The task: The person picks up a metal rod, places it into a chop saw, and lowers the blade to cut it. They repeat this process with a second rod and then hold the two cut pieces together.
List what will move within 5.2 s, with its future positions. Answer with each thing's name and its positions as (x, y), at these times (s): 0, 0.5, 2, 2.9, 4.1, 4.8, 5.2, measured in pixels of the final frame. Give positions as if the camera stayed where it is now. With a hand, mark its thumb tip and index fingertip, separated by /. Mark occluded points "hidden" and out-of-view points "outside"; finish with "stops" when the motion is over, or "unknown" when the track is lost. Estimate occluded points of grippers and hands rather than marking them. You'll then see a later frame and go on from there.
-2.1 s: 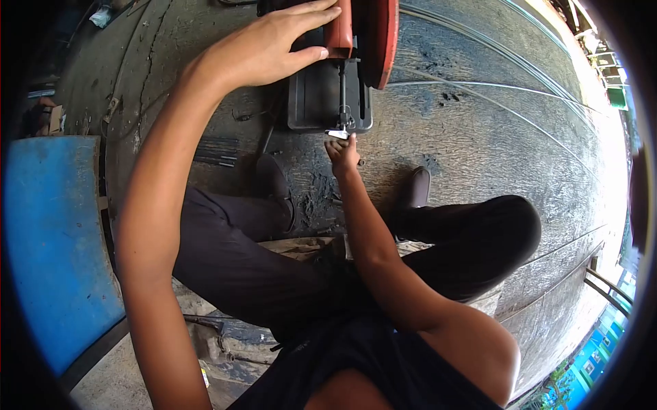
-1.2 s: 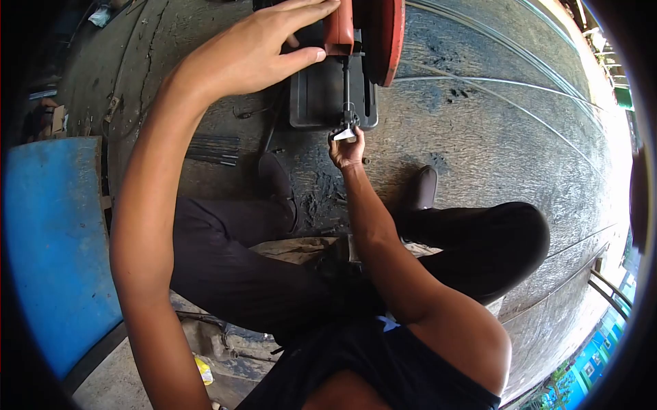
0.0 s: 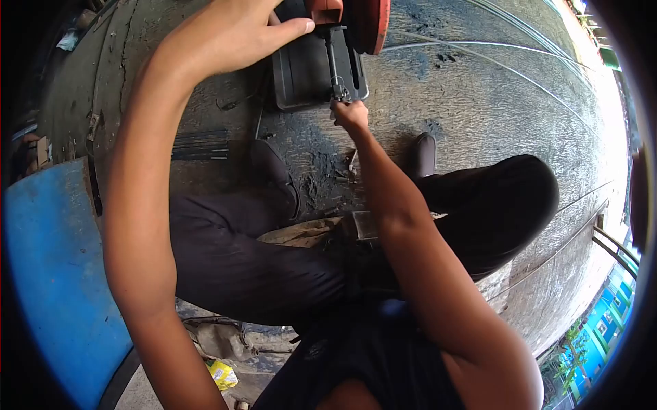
red chop saw: (342, 14) (342, 14) outside (353, 8) (346, 8) (344, 15) (345, 18)
left hand: (305, 23)/outside (312, 16)/outside outside outside outside/(342, 11) (347, 2)/(342, 16) (348, 4)/(342, 18)
right hand: (338, 105)/(340, 108) (348, 104)/(326, 107) outside outside outside outside outside

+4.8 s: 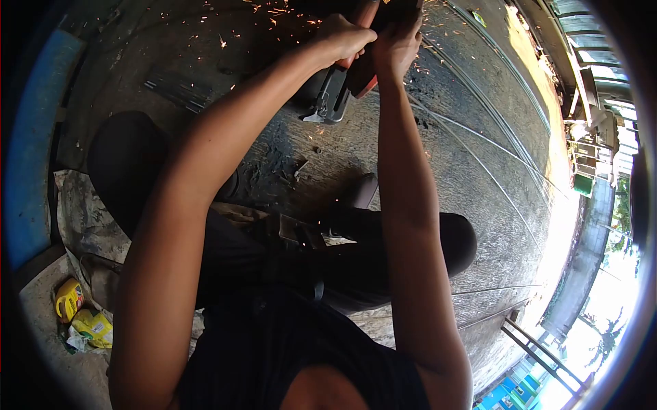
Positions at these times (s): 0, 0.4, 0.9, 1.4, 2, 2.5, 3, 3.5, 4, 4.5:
left hand: (374, 38)/(363, 46) (374, 40)/(363, 47) (371, 41)/(360, 49) (368, 37)/(355, 51) (366, 39)/(356, 52) (368, 40)/(354, 53) stops
right hand: (393, 19)/(420, 9) (393, 21)/(417, 10) (390, 22)/(419, 11) (390, 23)/(420, 11) (385, 27)/(419, 13) (384, 27)/(417, 14) (389, 30)/(417, 16) (384, 30)/(415, 16) (384, 32)/(413, 16) (381, 36)/(415, 20)

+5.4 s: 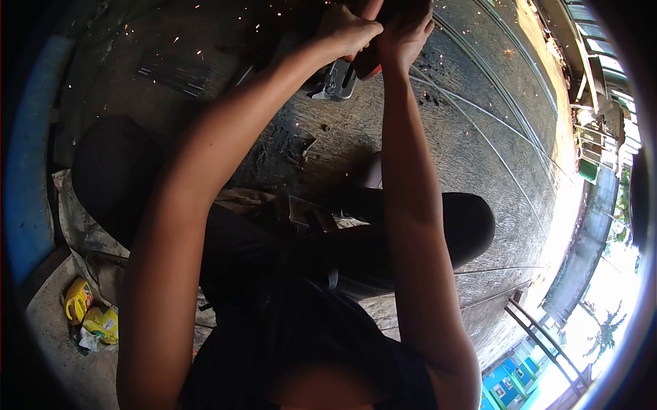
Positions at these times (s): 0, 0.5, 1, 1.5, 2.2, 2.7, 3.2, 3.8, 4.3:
red chop saw: (374, 34) (393, 19) (415, 5) outside (410, 3) stops

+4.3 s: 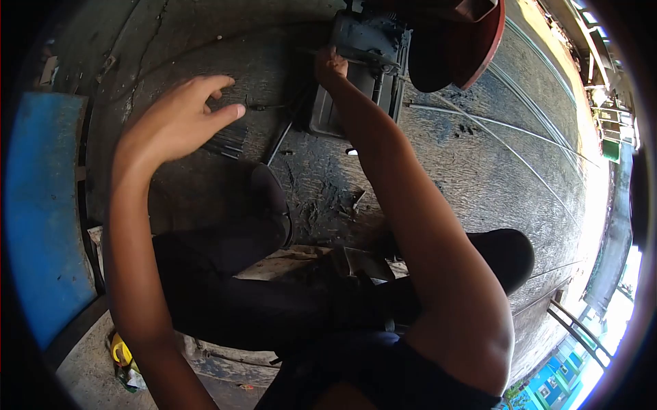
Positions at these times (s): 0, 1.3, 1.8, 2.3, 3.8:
short metal rod: (351, 59) (268, 76) (286, 143) (410, 237) (479, 138)
left hand: (238, 111)/(227, 82) (192, 90)/(187, 67) (207, 54)/(198, 30) outside outside
right hand: (322, 60)/(324, 59) (278, 79)/(277, 76) (304, 150)/(308, 150) (404, 231)/(403, 219) (468, 147)/(453, 152)

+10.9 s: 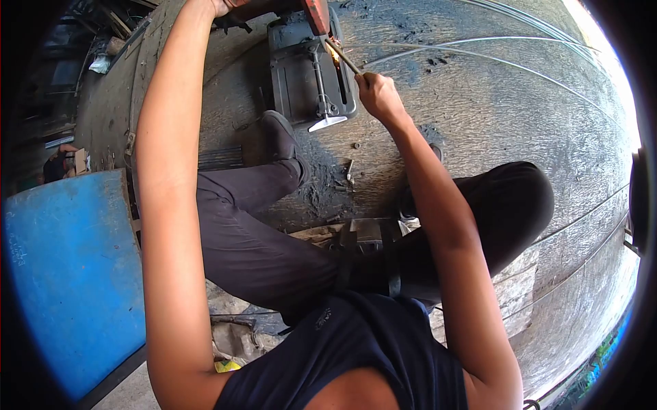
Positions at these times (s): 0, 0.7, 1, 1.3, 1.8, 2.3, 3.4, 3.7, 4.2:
short metal rod: (350, 65) (354, 64) (355, 64) (359, 56) (352, 61) (364, 67) (363, 26) (360, 25) (358, 31)
right hand: (358, 75)/(364, 86) (363, 76)/(367, 82) (364, 76)/(368, 80) (372, 70)/(368, 76) (367, 75)/(367, 75) (369, 74)/(368, 73) (371, 26)/(372, 21) (370, 24)/(375, 21) (372, 31)/(378, 30)

